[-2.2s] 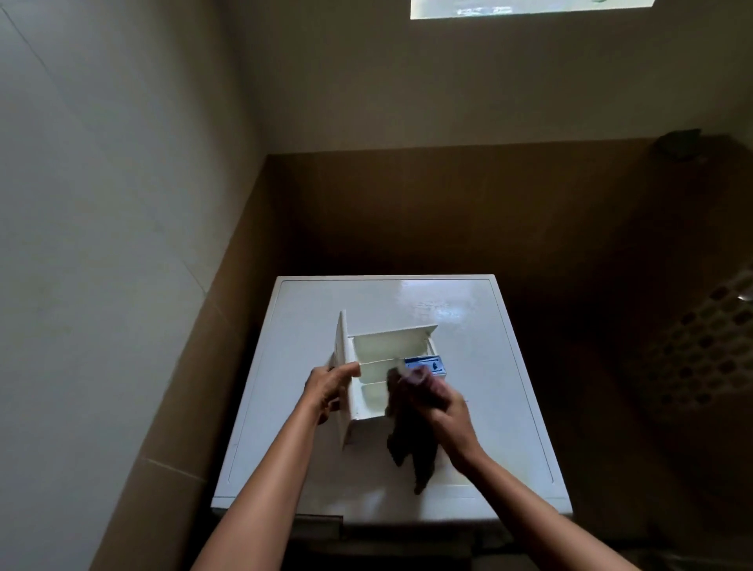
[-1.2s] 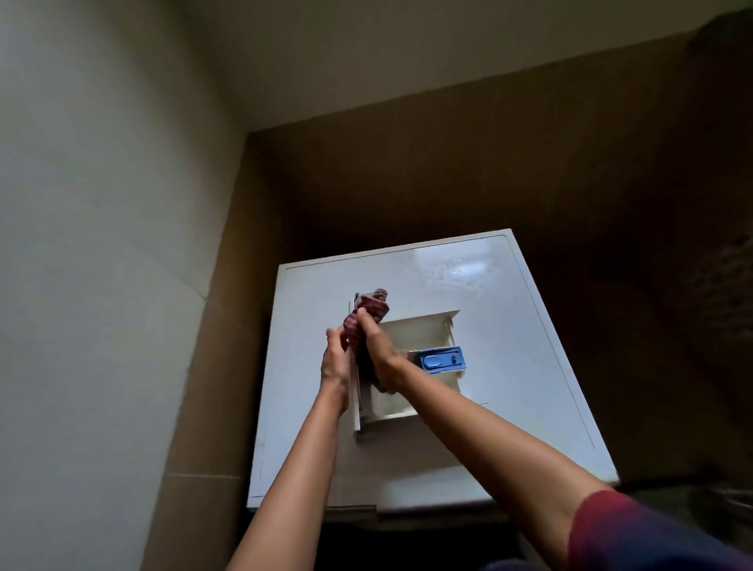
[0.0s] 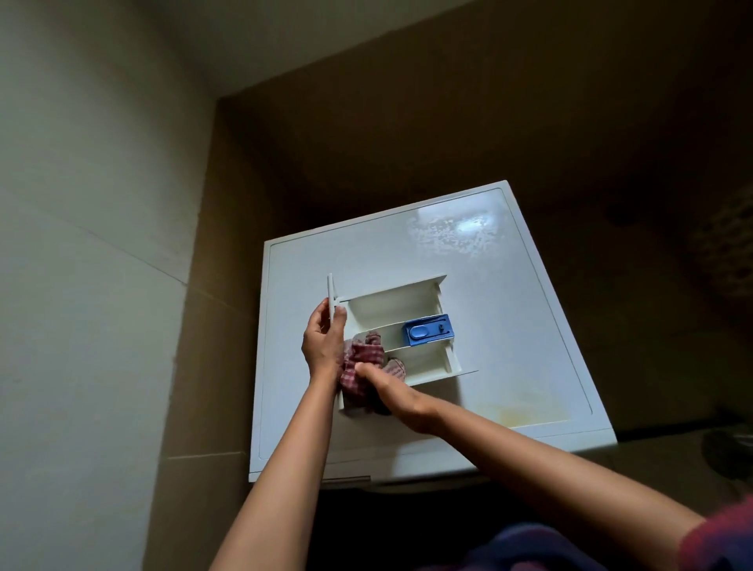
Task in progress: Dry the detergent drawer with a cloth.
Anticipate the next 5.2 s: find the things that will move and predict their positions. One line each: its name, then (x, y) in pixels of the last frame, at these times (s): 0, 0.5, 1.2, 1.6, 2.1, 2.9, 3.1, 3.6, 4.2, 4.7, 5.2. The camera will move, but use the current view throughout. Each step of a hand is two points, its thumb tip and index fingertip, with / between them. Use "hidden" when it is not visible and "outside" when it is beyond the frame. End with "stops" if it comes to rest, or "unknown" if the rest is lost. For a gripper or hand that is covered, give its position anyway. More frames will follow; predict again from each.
white detergent drawer with blue insert: (391, 339) (391, 336) (374, 328) (356, 332) (343, 331) (322, 361) (324, 359) (343, 357) (341, 354) (347, 343) (342, 347)
red checkered cloth: (367, 367) (357, 354) (330, 373) (432, 240) (401, 305) (376, 343) (373, 336) (388, 289) (366, 269) (365, 283) (345, 296)
left hand: (341, 307)/(330, 302) (345, 312)/(332, 302) (319, 325)/(315, 315) (302, 331)/(298, 323) (295, 334)/(290, 329) (355, 350)/(334, 326) (343, 347)/(327, 313) (348, 347)/(346, 310) (339, 317)/(322, 287) (328, 295)/(328, 295) (288, 285)/(323, 307)
right hand: (356, 366)/(342, 382) (348, 334)/(327, 347) (322, 352)/(321, 379) (451, 185)/(427, 188) (374, 290)/(384, 297) (355, 315)/(373, 328) (349, 308)/(364, 319) (391, 284)/(361, 290) (352, 285)/(346, 286) (324, 302)/(332, 263) (316, 334)/(316, 288)

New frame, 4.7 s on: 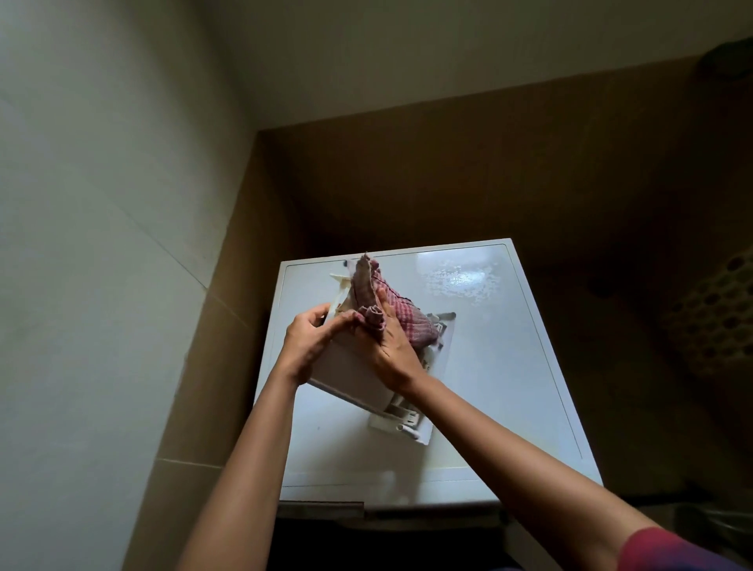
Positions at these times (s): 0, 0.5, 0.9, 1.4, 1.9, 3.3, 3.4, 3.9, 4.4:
red checkered cloth: (391, 306) (370, 316) (391, 336) (372, 350) (365, 357) (364, 363) (378, 361) (372, 327) (399, 346)
left hand: (359, 311)/(353, 314) (328, 297)/(345, 325) (320, 303)/(331, 326) (318, 301)/(330, 336) (328, 305)/(342, 337) (338, 311)/(330, 331) (339, 318)/(329, 334) (342, 317)/(340, 333) (354, 316)/(347, 334)
right hand: (353, 318)/(362, 285) (341, 347)/(344, 305) (382, 366)/(379, 344) (350, 395)/(344, 357) (322, 407)/(327, 355) (330, 406)/(336, 360) (353, 402)/(367, 363) (338, 322)/(339, 292) (393, 308)/(394, 315)

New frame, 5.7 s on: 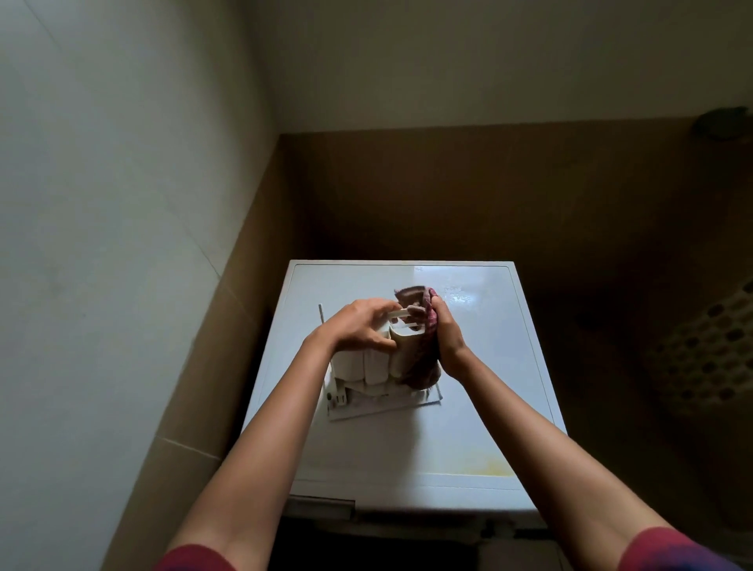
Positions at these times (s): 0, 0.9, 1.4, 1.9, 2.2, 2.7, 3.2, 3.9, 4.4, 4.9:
white detergent drawer with blue insert: (376, 359) (378, 371) (383, 380) (387, 371) (384, 383) (386, 381) (373, 369) (367, 366) (361, 367) (358, 377)
red checkered cloth: (425, 339) (434, 357) (433, 412) (427, 325) (396, 363) (401, 366) (392, 361) (367, 360) (391, 374) (382, 394)
left hand: (396, 345)/(399, 312) (395, 368)/(403, 311) (357, 297)/(344, 285) (346, 313)/(353, 311) (360, 303)/(369, 311) (361, 310)/(366, 308) (337, 308)/(343, 302) (329, 314)/(341, 313) (331, 303)/(325, 331) (346, 344)/(311, 327)
right hand: (429, 298)/(404, 302) (429, 321)/(419, 321) (425, 370)/(414, 367) (421, 308)/(411, 299) (382, 355)/(364, 327) (400, 375)/(395, 344) (389, 355)/(380, 345) (364, 360)/(357, 342) (378, 385)/(376, 365) (361, 381)/(368, 375)

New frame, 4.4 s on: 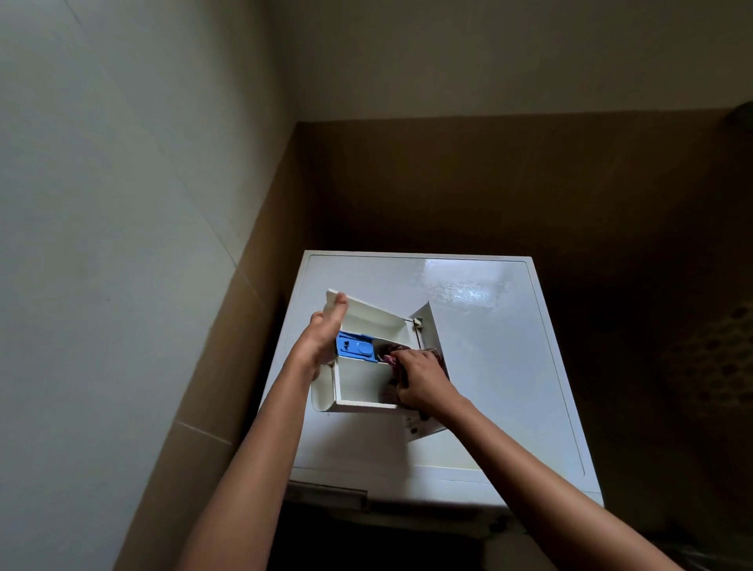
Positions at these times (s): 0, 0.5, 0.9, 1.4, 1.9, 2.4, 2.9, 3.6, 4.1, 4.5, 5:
white detergent drawer with blue insert: (376, 359) (374, 369) (376, 368) (372, 369) (380, 370) (386, 372) (382, 376) (383, 374) stops
red checkered cloth: (406, 367) (397, 387) (394, 382) (389, 381) (406, 388) (407, 389) (428, 399) (421, 384) (446, 365) (451, 348) (459, 389)
left hand: (349, 294)/(340, 322) (363, 336)/(327, 318) (366, 335)/(331, 317) (362, 338)/(326, 320) (369, 337)/(334, 319) (377, 338)/(342, 318) (372, 342)/(336, 322) (374, 341)/(339, 322) stops
right hand: (393, 378)/(391, 358) (377, 373)/(383, 368) (395, 355)/(401, 368) (396, 374)/(400, 370) (386, 392)/(385, 382) (388, 384)/(400, 382) (420, 386)/(425, 371) (390, 387)/(394, 386) (442, 372)/(434, 359) (417, 388)/(422, 376) (442, 440)/(433, 410)

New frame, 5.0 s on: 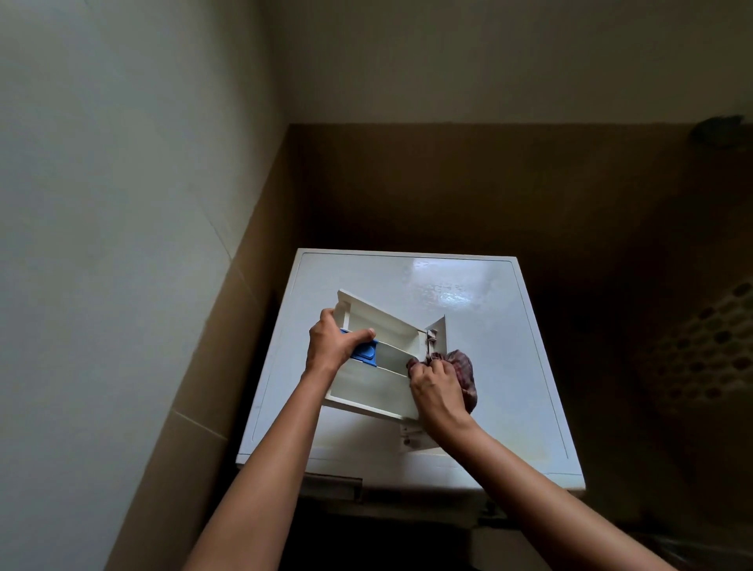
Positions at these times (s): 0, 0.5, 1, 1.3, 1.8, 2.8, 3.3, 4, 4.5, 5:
white detergent drawer with blue insert: (382, 361) (382, 363) (380, 362) (379, 361) (377, 364) (375, 368) (375, 368) (373, 369) (371, 370) (367, 374)
red checkered cloth: (451, 377) (435, 403) (404, 400) (370, 407) (405, 414) (401, 410) (378, 414) (411, 405) (385, 347) (350, 352)
left hand: (374, 330)/(337, 311) (375, 330)/(337, 311) (370, 332)/(329, 314) (368, 333)/(333, 316) (367, 334)/(330, 320) (361, 337)/(325, 333) (361, 338)/(324, 332) (357, 344)/(323, 340) (357, 356)/(322, 335) (348, 361)/(323, 337)
right hand: (435, 425)/(426, 398) (419, 410)/(417, 400) (371, 403)/(371, 387) (342, 389)/(336, 390) (367, 376)/(377, 400) (380, 437)/(397, 419) (354, 430)/(340, 407) (415, 398)/(403, 397) (372, 336)/(373, 338) (331, 337)/(337, 353)

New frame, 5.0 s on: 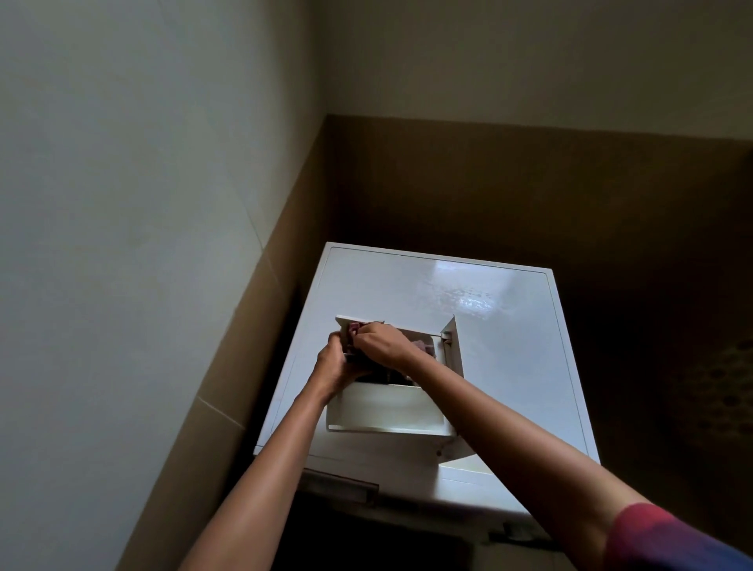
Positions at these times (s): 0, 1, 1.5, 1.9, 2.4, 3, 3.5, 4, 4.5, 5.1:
white detergent drawer with blue insert: (393, 379) (398, 375) (400, 373) (396, 375) (390, 380) (392, 379) (397, 366) (400, 364) stops
red checkered cloth: (379, 356) (441, 335) (449, 350) (449, 380) (441, 378) (447, 401) (459, 382) (441, 365) (449, 404) (449, 413)
left hand: (374, 364)/(350, 336) (385, 358)/(348, 327) (388, 355)/(352, 326) (383, 359)/(347, 327) (379, 367)/(344, 348) (379, 366)/(343, 347) (394, 343)/(362, 305) (402, 337)/(382, 298) stops
right hand: (360, 338)/(365, 356) (443, 386)/(444, 372) (450, 417)/(438, 384) (434, 411)/(442, 372) (432, 423)/(429, 385) (436, 425)/(439, 427) (451, 401)/(454, 381) (439, 389)/(430, 374) (429, 419)/(431, 405) (423, 460)/(425, 453)

